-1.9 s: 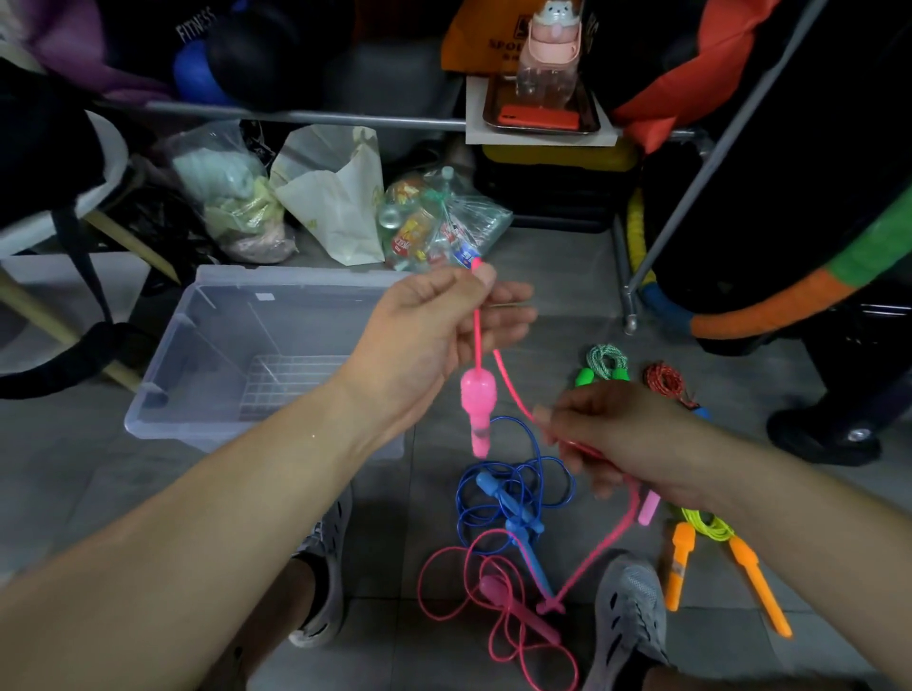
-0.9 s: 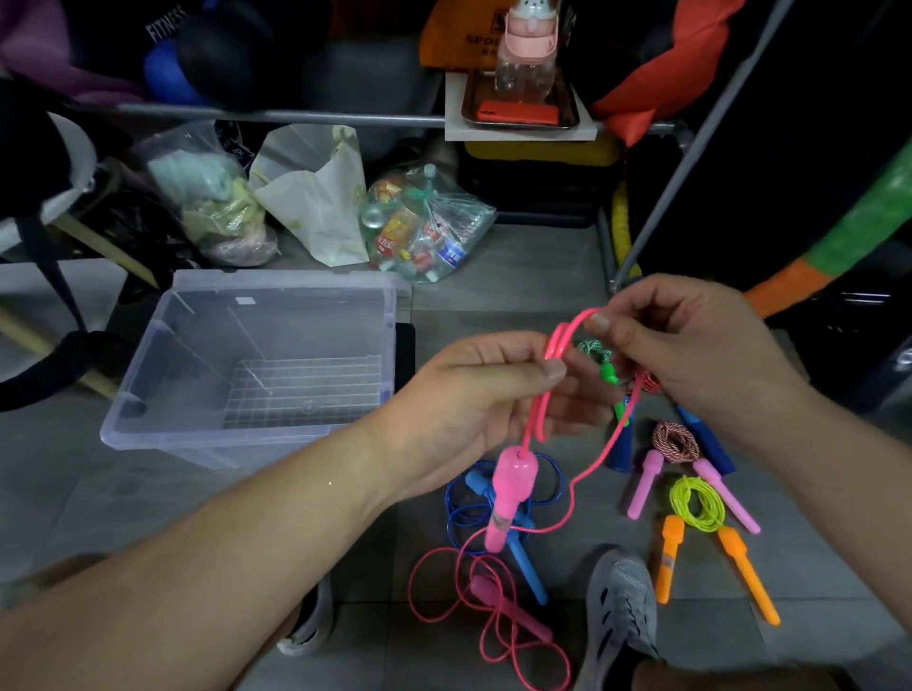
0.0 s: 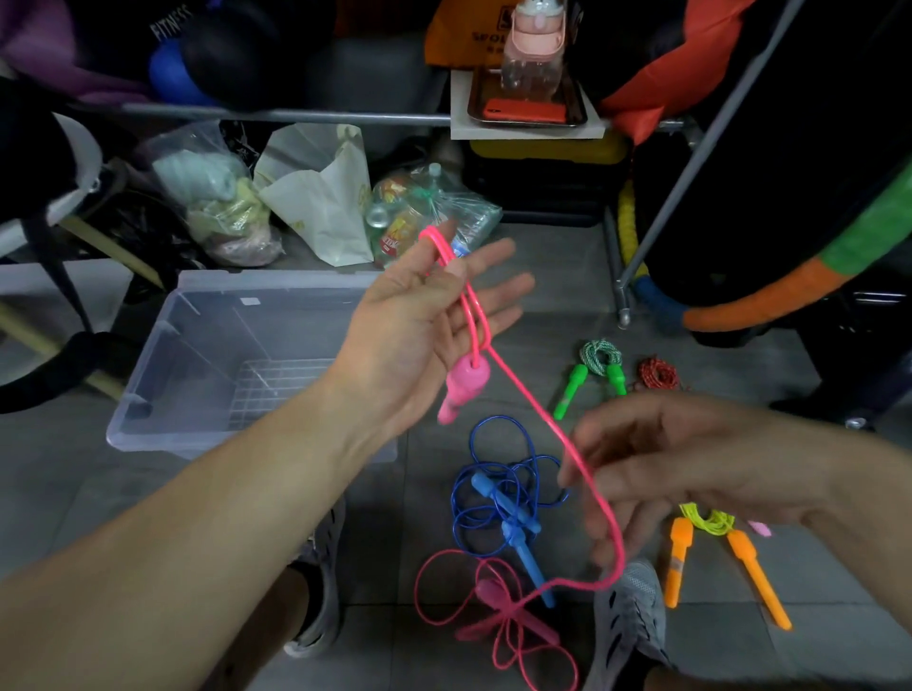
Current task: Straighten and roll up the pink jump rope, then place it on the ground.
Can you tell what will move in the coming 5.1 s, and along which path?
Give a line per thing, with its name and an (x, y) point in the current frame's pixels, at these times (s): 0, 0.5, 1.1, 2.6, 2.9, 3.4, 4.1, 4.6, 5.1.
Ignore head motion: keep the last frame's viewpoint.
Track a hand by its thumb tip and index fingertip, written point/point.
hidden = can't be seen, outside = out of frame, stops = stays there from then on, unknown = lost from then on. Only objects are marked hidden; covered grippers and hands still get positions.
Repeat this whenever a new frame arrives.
pink jump rope: (476, 349) (540, 440) (498, 340) (532, 357) (555, 385) (540, 409) (487, 328) (548, 418) (484, 291)
left hand: (467, 271)/(473, 225) (584, 370)/(636, 371) (507, 291)/(518, 235) (559, 379)/(555, 380) (582, 409)/(591, 408) (572, 370)/(612, 371) (513, 291)/(516, 258) (581, 384)/(622, 375) (487, 242)/(510, 222)
right hand: (595, 501)/(569, 494) (657, 294)/(640, 302) (569, 516)/(587, 523) (666, 401)/(601, 403) (632, 310)/(624, 314) (590, 325)/(594, 369) (568, 493)/(552, 493) (613, 312)/(607, 328) (550, 455)/(557, 469)

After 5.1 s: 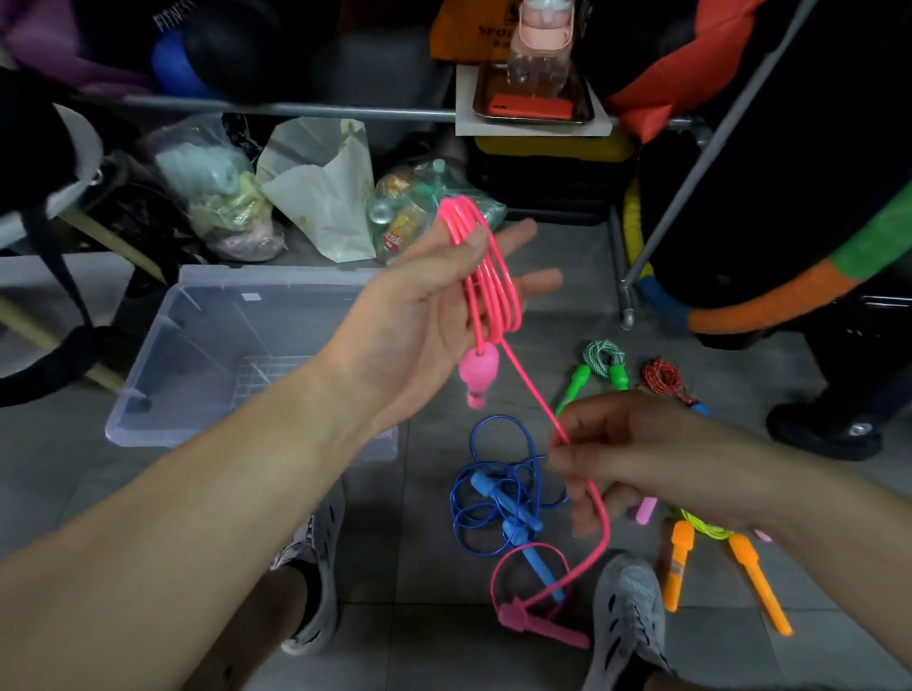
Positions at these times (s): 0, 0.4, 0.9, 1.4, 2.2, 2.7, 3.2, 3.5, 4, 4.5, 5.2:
pink jump rope: (487, 292) (532, 333) (554, 367) (503, 317) (535, 359) (544, 342) (567, 373) (556, 389) (516, 349) (495, 319) (561, 439)
left hand: (491, 242)/(515, 222) (549, 370)/(560, 368) (570, 334)/(619, 316) (521, 291)/(545, 263) (578, 351)/(583, 273) (568, 404)/(576, 346) (606, 429)/(638, 343) (596, 369)/(619, 318) (494, 254)/(538, 260) (508, 263)/(540, 283) (599, 394)/(617, 403)
right hand: (552, 460)/(559, 475) (633, 464)/(594, 433) (584, 336)/(593, 376) (571, 465)/(573, 470) (567, 382)/(562, 421) (620, 405)/(628, 420) (612, 332)/(610, 381) (606, 336)/(595, 380) (572, 444)/(596, 458) (567, 424)/(561, 437) (587, 354)/(618, 371)

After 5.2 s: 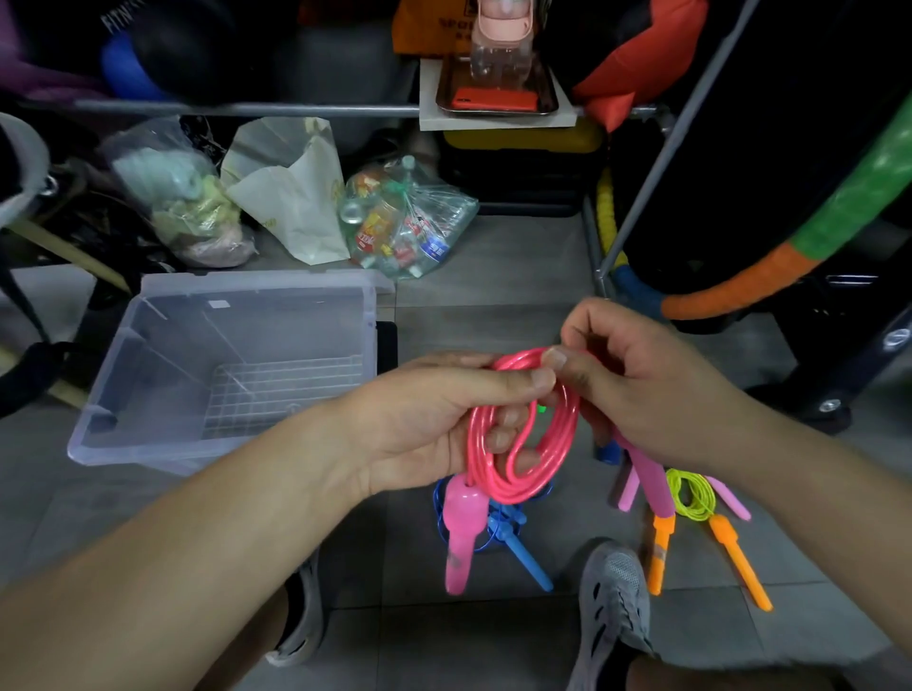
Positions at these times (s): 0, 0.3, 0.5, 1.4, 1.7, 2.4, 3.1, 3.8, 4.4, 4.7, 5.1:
pink jump rope: (520, 435) (524, 420) (530, 420) (493, 385) (502, 387) (513, 380) (516, 374) (499, 347) (423, 303) (464, 334) (472, 343)
left hand: (553, 388)/(573, 396) (543, 390)/(550, 396) (539, 395)/(525, 404) (486, 330)/(503, 338) (483, 324)/(480, 353) (497, 328)/(510, 348) (513, 327)/(521, 342) (477, 299)/(471, 324) (376, 246)/(394, 277) (417, 262)/(437, 287) (438, 272)/(467, 302)
right hand: (543, 348)/(575, 363) (552, 339)/(579, 353) (547, 345)/(577, 357) (572, 459)/(555, 432) (694, 237)/(691, 253) (613, 280)/(613, 299) (527, 330)/(492, 347) (523, 376)/(514, 354) (608, 400)/(577, 360) (540, 359)/(527, 356) (496, 432)/(491, 404)

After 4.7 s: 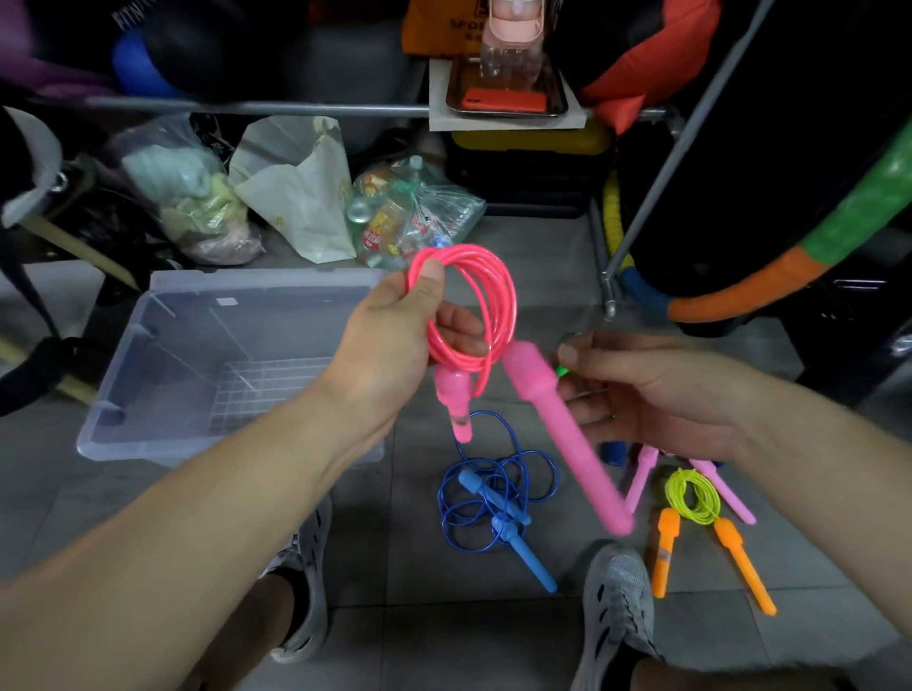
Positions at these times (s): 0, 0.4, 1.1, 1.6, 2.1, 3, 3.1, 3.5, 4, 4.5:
pink jump rope: (477, 335) (487, 344) (466, 315) (423, 300) (476, 322) (511, 345) (509, 341) (497, 329) (491, 336) (506, 340)
left hand: (432, 263)/(451, 288) (453, 273)/(481, 303) (421, 257)/(442, 279) (368, 247)/(397, 269) (429, 266)/(457, 307) (469, 275)/(480, 322) (470, 267)/(482, 318) (457, 272)/(476, 299) (456, 268)/(480, 278) (483, 282)/(492, 303)
right hand: (554, 361)/(539, 358) (510, 433)/(503, 405) (605, 303)/(598, 346) (560, 504)/(558, 488) (634, 281)/(627, 286) (555, 361)/(506, 357) (543, 388)/(490, 371) (523, 403)/(504, 379) (550, 481)/(552, 447) (505, 388)/(499, 364)

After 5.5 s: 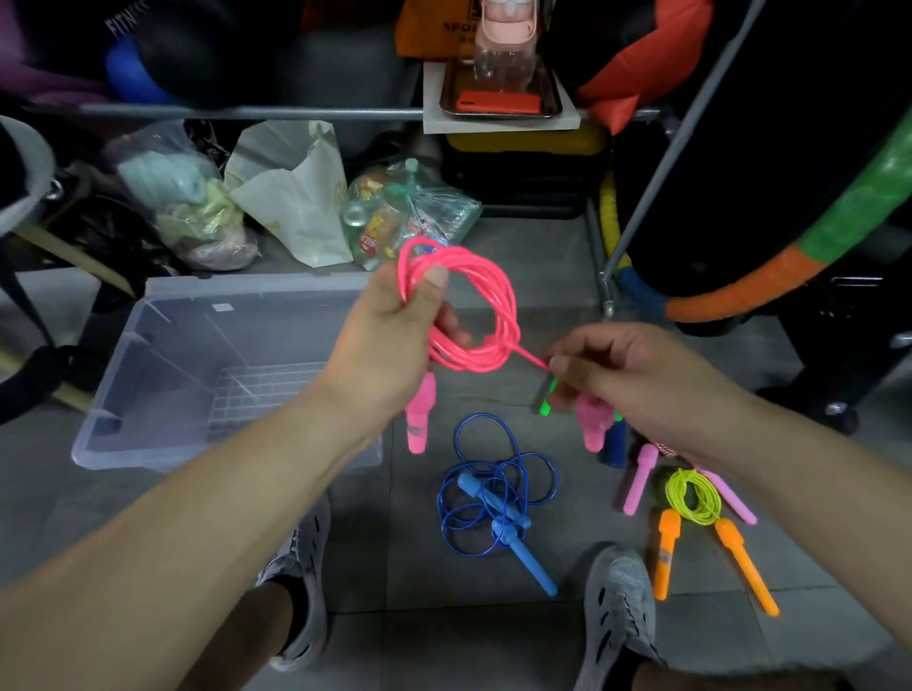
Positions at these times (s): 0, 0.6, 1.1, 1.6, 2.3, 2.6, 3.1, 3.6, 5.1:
pink jump rope: (463, 321) (503, 331) (517, 362) (511, 365) (449, 303) (470, 316) (441, 286) (515, 326) (522, 315)
left hand: (438, 267)/(448, 286) (472, 293)/(481, 310) (494, 307)/(499, 335) (491, 298)/(496, 328) (414, 244)/(434, 261) (443, 272)/(448, 302) (402, 251)/(420, 267) (472, 310)/(482, 337) (494, 293)/(505, 306)
right hand: (547, 361)/(537, 366) (590, 300)/(571, 307) (554, 332)/(527, 314) (548, 327)/(528, 362) (574, 333)/(568, 362) (596, 308)/(604, 352) (568, 436)/(554, 409) (627, 263)/(613, 283) (530, 390)/(495, 376)

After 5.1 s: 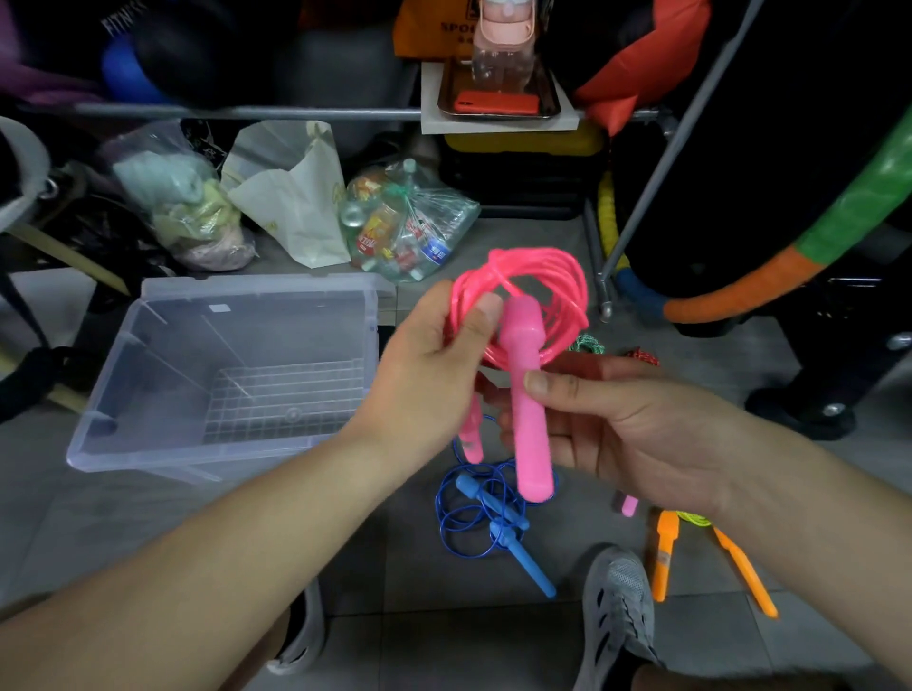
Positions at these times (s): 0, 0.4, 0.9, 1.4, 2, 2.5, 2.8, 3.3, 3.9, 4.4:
pink jump rope: (520, 316) (465, 343) (524, 349) (560, 357) (525, 377) (510, 405) (513, 406) (496, 372) (488, 359) (474, 331)
left hand: (492, 295)/(504, 307) (432, 265)/(455, 284) (533, 336)/(536, 324) (534, 344)/(499, 363) (508, 302)/(519, 316) (518, 316)/(513, 354) (532, 323)/(504, 343) (496, 287)/(467, 324) (470, 270)/(460, 315) (442, 248)/(439, 297)
right hand: (529, 392)/(493, 378) (592, 507)/(564, 470) (544, 320)/(535, 306) (571, 320)/(563, 313) (561, 350)/(561, 327) (557, 336)/(537, 354) (541, 379)/(523, 408) (522, 385)/(553, 369) (550, 351)/(567, 368) (533, 415)/(527, 350)

